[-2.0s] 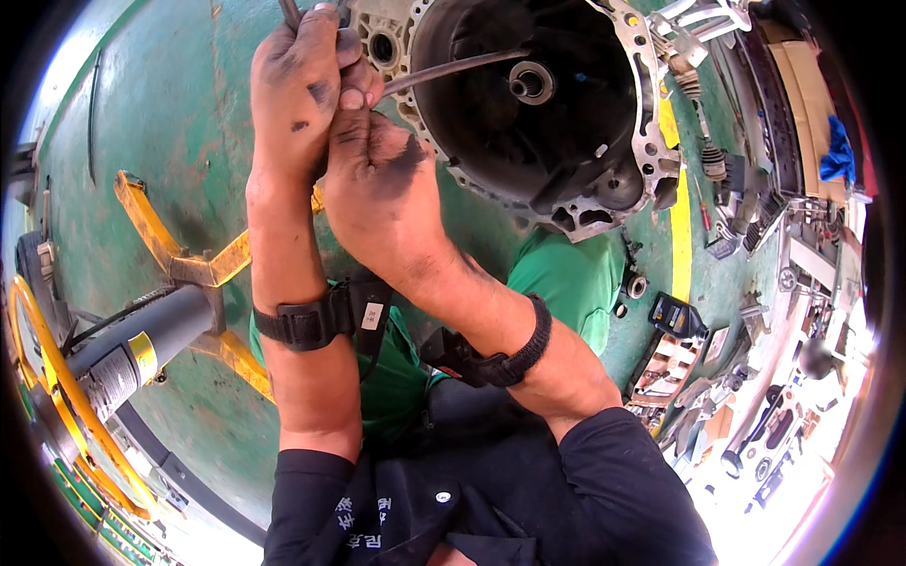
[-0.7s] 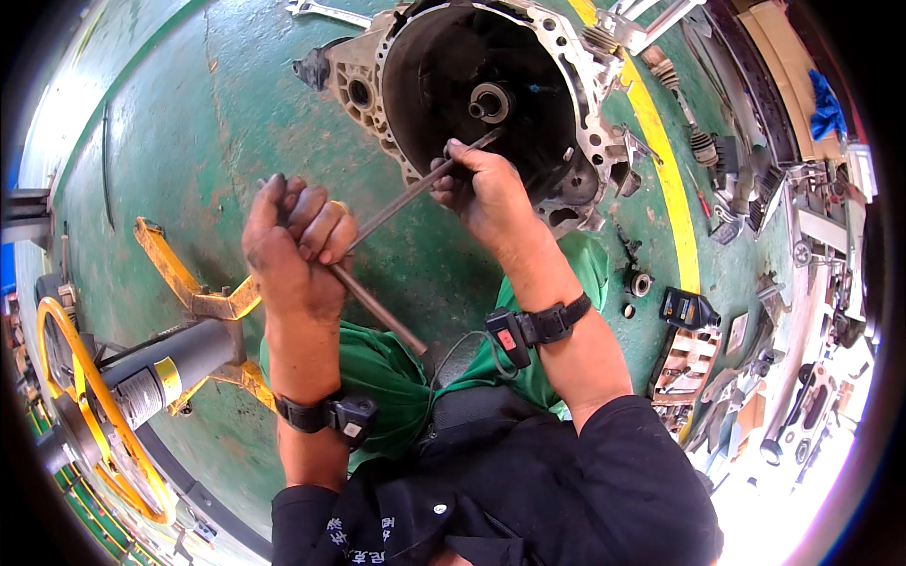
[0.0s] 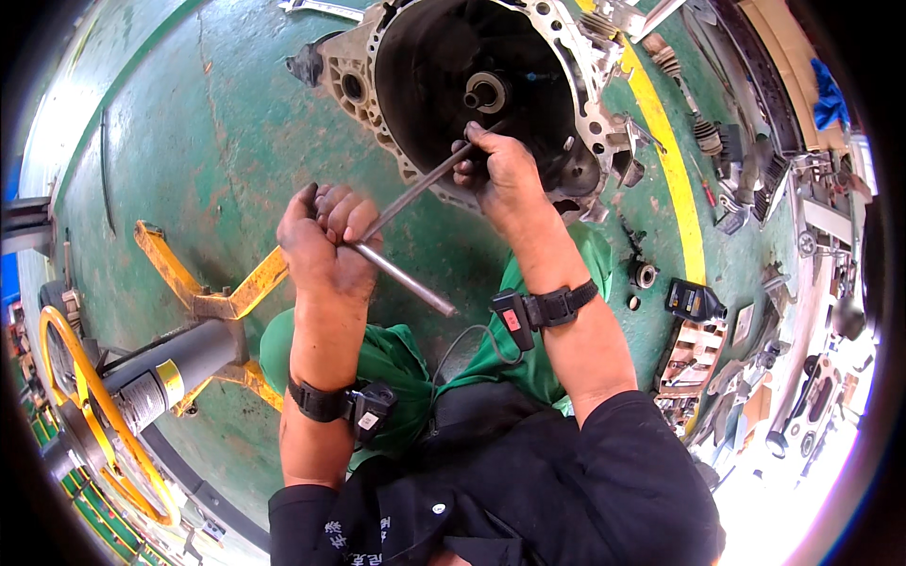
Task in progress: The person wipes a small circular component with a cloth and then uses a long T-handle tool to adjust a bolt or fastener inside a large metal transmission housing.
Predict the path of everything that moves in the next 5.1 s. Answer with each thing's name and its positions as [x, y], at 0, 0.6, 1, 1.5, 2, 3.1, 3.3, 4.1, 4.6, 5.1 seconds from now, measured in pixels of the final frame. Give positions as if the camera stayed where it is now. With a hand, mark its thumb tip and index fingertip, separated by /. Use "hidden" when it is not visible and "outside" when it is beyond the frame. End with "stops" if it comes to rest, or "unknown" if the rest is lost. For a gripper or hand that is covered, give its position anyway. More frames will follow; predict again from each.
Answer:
left hand: [308, 181]/[313, 200] [315, 183]/[325, 200] [319, 160]/[329, 189] [335, 206]/[361, 214] [343, 197]/[357, 207] [349, 181]/[334, 200] stops
right hand: [473, 125]/[463, 141] [455, 147]/[448, 181] [381, 264]/[402, 300] [365, 262]/[365, 283] [384, 265]/[382, 289] [380, 286]/[386, 289] [379, 281]/[395, 287] [389, 294]/[391, 298] [379, 277]/[390, 296] [377, 266]/[392, 285]

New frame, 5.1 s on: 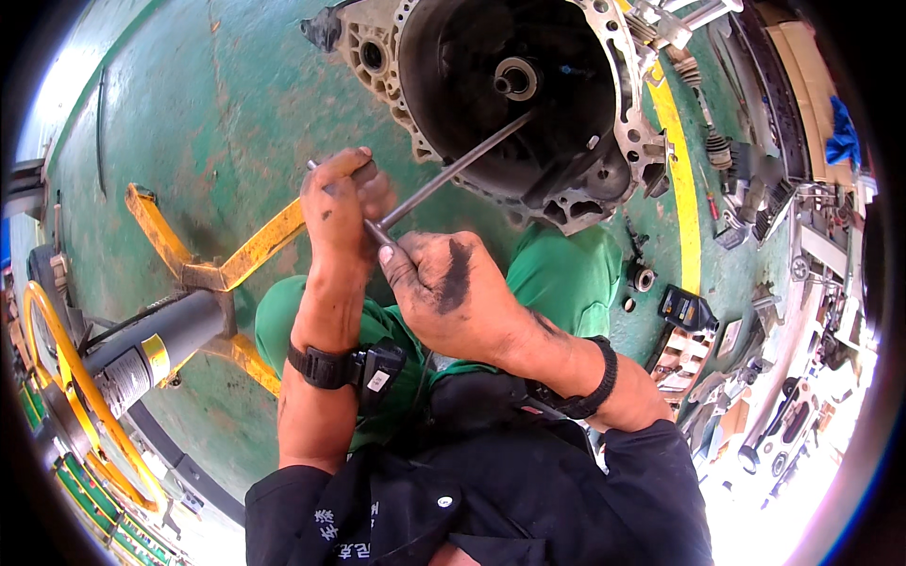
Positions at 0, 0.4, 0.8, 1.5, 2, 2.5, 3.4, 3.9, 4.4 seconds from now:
long metal T-handle wrench: [422, 194] [422, 192] [422, 200] [863, 284] [655, 174] [762, 203] [376, 100] [357, 117] [402, 103]
left hand: [363, 152]/[349, 174] [359, 147]/[342, 173] [308, 134]/[330, 170] [387, 130]/[400, 138] [410, 144]/[416, 149] [453, 144]/[457, 153] [237, 125]/[296, 133] [229, 124]/[254, 148] [327, 86]/[329, 97]
right hand: [393, 254]/[405, 274] [396, 261]/[405, 280] [423, 287]/[436, 285] [852, 346]/[840, 351] [641, 179]/[640, 185] [745, 236]/[734, 234] [400, 238]/[384, 194] [335, 258]/[324, 199] [379, 193]/[377, 173]

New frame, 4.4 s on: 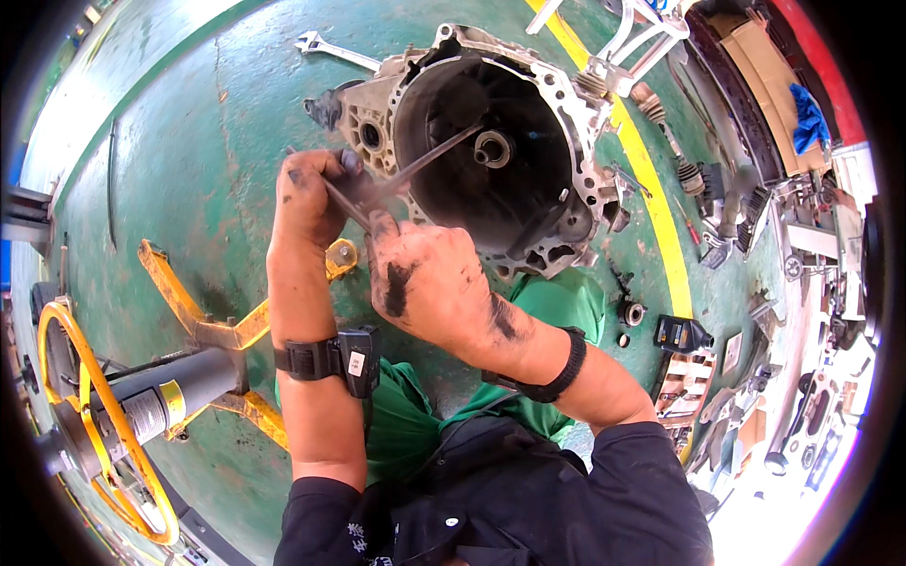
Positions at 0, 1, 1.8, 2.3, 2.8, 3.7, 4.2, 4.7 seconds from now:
long metal T-handle wrench: [401, 178] [410, 154] [403, 171] [390, 178] [392, 174] hidden [742, 339] [639, 437]
left hand: [339, 164]/[341, 174] [301, 206]/[336, 185] [319, 162]/[323, 172] [317, 162]/[321, 174] [318, 160]/[320, 177] [447, 161]/[443, 155] [598, 229]/[556, 184] [596, 217]/[561, 177]
right hand: [388, 251]/[385, 235] [339, 227]/[347, 226] [364, 215]/[375, 224] [372, 215]/[369, 219] [363, 217]/[366, 213] unknown

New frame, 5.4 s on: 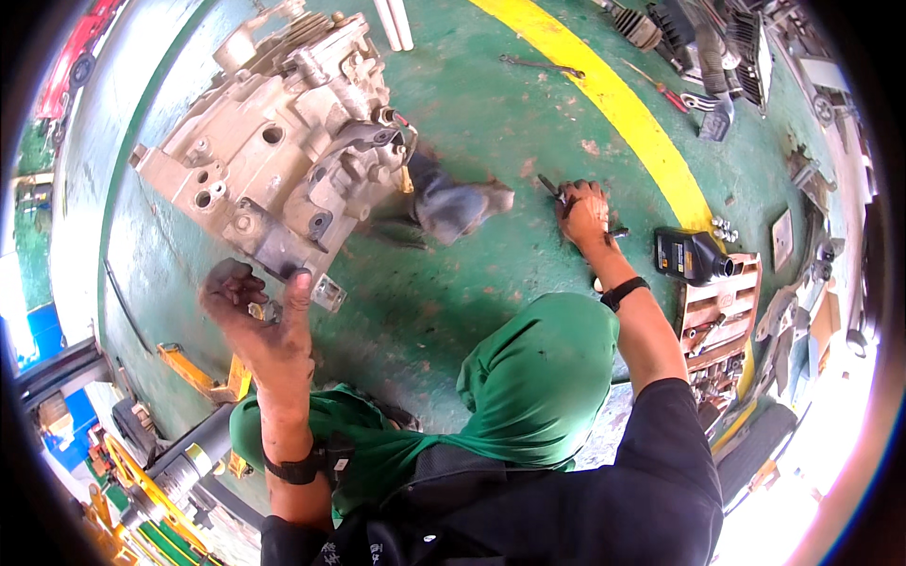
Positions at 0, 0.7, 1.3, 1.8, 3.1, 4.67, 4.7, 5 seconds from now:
blue-grey cloth: [453, 205] [450, 224] [479, 223] [458, 186] [477, 285] [449, 263] stops
small dark tubular fitting: [558, 194] [499, 265] [495, 244] [500, 217] [506, 223] [495, 246] stops
left hand: [303, 276]/[242, 267] [461, 245]/[440, 214] [487, 215]/[484, 185] [466, 205]/[484, 172] [450, 223]/[483, 224] [471, 260]/[450, 197] [472, 260]/[455, 197] [466, 262]/[462, 230]
right hand: [562, 205]/[564, 188] [482, 254]/[479, 245] [503, 264]/[512, 253] [508, 221]/[511, 207] [534, 248]/[522, 231] [536, 216]/[502, 236] [537, 218]/[501, 241] [545, 217]/[501, 256]

